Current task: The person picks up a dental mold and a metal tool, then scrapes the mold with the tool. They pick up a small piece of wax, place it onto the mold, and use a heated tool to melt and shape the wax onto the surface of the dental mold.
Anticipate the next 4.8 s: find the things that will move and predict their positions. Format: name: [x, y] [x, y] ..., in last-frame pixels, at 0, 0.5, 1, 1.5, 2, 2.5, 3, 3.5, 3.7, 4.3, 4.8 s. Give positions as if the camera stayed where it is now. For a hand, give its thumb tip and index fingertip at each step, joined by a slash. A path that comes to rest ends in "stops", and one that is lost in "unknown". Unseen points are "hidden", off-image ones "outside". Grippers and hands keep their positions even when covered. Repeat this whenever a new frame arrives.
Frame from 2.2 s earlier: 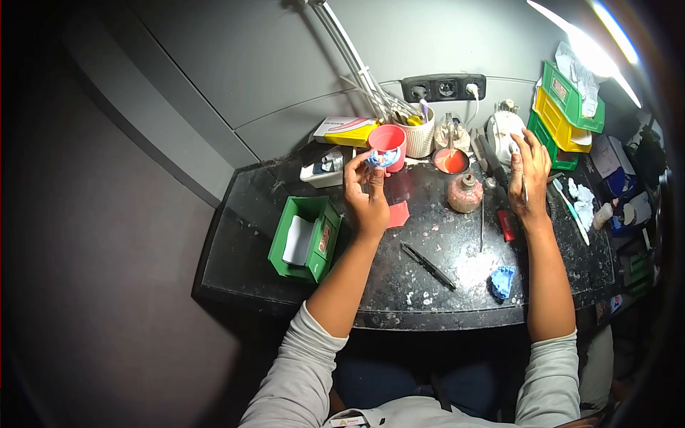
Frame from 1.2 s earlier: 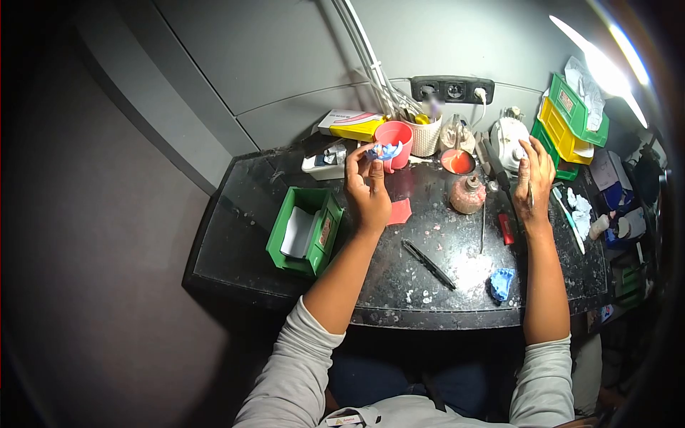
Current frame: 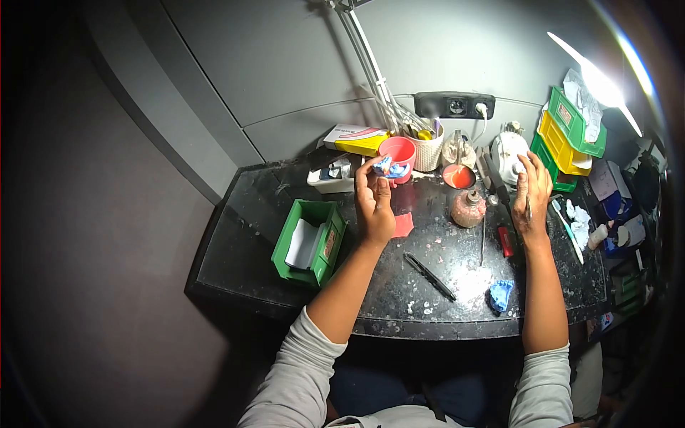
blue dental mold: [391, 169] [383, 178] [380, 179] [379, 179] [379, 181] [377, 177] [382, 182] [383, 182] [386, 183] [398, 192] [407, 198]
left hand: [383, 172]/[381, 156] [364, 172]/[387, 156] [364, 173]/[389, 158] [356, 166]/[386, 166] [349, 165]/[389, 166] [392, 172]/[377, 165] [400, 179]/[377, 173] [402, 179]/[378, 173] [404, 181]/[379, 174] [413, 191]/[393, 182] [420, 202]/[402, 188]

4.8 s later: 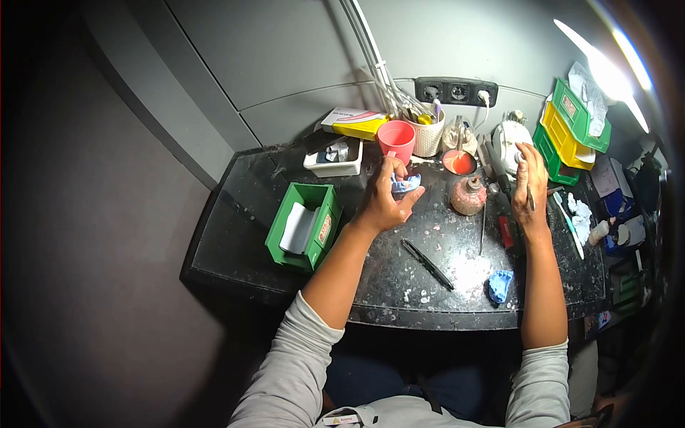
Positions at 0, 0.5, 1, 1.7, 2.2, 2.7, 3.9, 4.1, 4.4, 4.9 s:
blue dental mold: [406, 183] [406, 184] [407, 186] [414, 191] [418, 196] [432, 214] [437, 221] [437, 222] [436, 225] [434, 232]
metal carving knife: [530, 197] [530, 197] [530, 197] [530, 197] [549, 202] [480, 234] [474, 268] [477, 270] [483, 268] [488, 263]

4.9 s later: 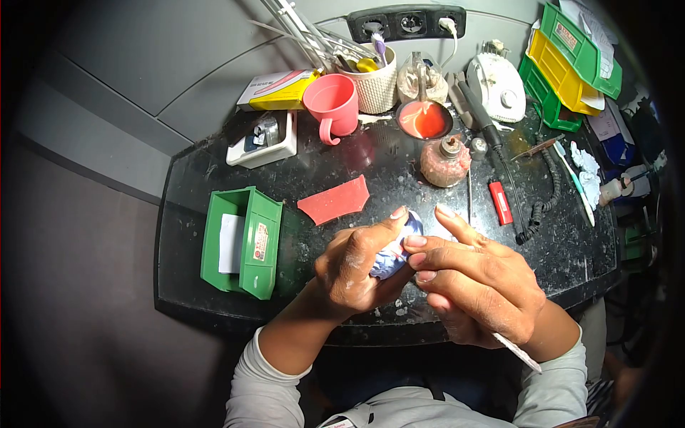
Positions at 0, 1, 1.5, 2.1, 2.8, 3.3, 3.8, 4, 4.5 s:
blue dental mold: [394, 249] [388, 259] [390, 257] [389, 257] [386, 256] [385, 257] [385, 257] [388, 254] [394, 224]
metal carving knife: [479, 323] [492, 317] [489, 315] [498, 316] [493, 319] [486, 327] [482, 329] [481, 322] [536, 258]
left hand: [415, 250]/[399, 215] [431, 265]/[409, 231] [428, 259]/[407, 226] [433, 264]/[408, 232] [430, 271]/[405, 240] [428, 267]/[403, 237] [431, 266]/[401, 239] [432, 263]/[401, 237] [428, 238]/[403, 198]
right hand: [428, 285]/[428, 270] [426, 295]/[433, 268] [425, 288]/[429, 267] [436, 284]/[435, 266] [425, 295]/[431, 265] [423, 297]/[431, 264] [421, 298]/[428, 264] [424, 292]/[433, 262] [523, 260]/[499, 211]

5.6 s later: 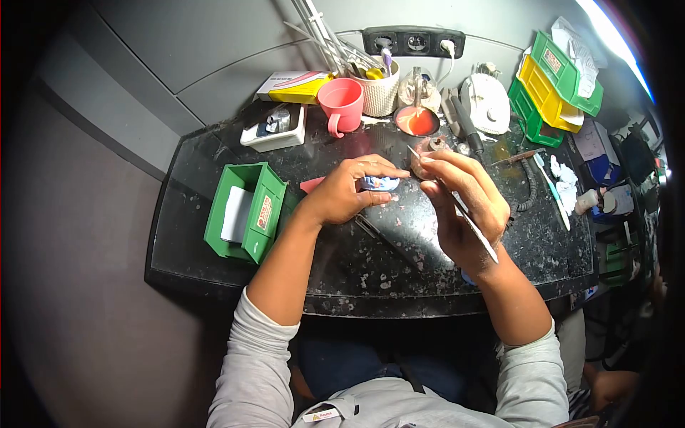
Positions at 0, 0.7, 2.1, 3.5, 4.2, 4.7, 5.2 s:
blue dental mold: [379, 183] [365, 172] [364, 169] [350, 145] [367, 150] [369, 155] [371, 154]
metal carving knife: [456, 205] [454, 198] [448, 198] [433, 206] [406, 238] stops
left hand: [392, 199]/[407, 171] [381, 186]/[391, 161] [378, 180]/[389, 158] [364, 150]/[355, 122] [376, 158]/[366, 124] stops
right hand: [423, 180]/[429, 159] [422, 175]/[424, 160] [418, 177]/[419, 162] [407, 191]/[405, 177] [400, 207]/[393, 153] unknown

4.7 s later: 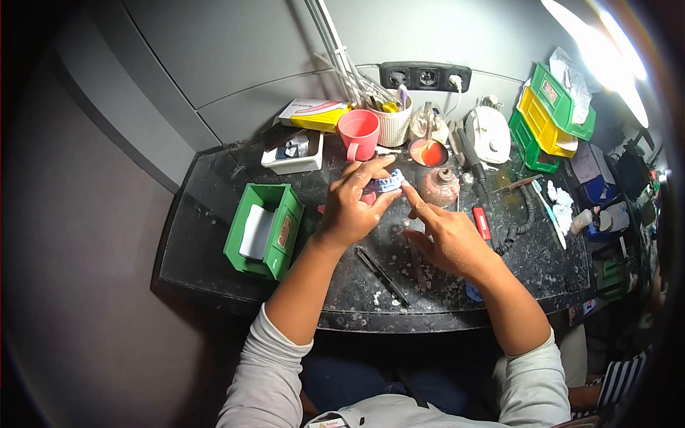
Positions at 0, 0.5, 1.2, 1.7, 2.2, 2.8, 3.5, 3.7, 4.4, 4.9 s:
blue dental mold: [387, 182] [389, 181] [396, 182] [417, 185] [419, 193] [417, 199] [416, 198] [410, 193] stops
left hand: [394, 189]/[392, 156] [394, 188]/[389, 153] [395, 193]/[398, 160] [410, 204]/[425, 181] [415, 203]/[411, 167] [411, 204]/[410, 177] [412, 201]/[411, 175] [408, 192]/[409, 168] [412, 191]/[410, 168] [414, 194]/[411, 170]

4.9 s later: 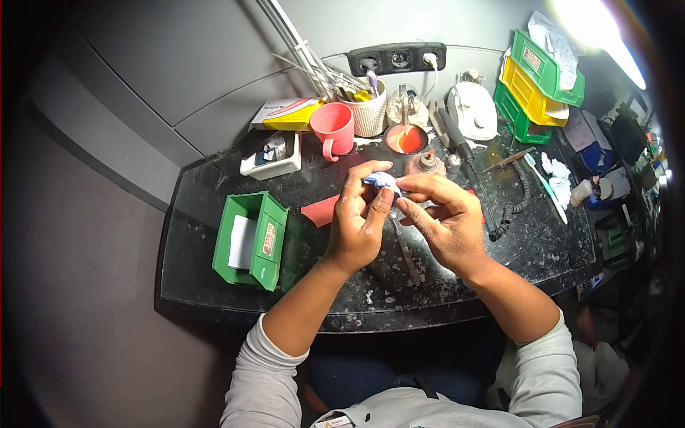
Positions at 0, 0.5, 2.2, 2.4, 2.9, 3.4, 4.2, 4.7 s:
blue dental mold: [382, 184] [384, 183] [383, 188] [383, 188] [393, 193] [389, 189] [378, 188] [384, 191]
small pink wax piece: hidden hidden hidden hidden [404, 185] [415, 180] [424, 183] [405, 190]
right hand: [401, 203]/[400, 182] [406, 201]/[404, 181] [403, 206]/[401, 184] [404, 204]/[401, 182] [409, 198]/[410, 180] [421, 185]/[417, 173] [439, 182]/[419, 171] [412, 194]/[412, 179]

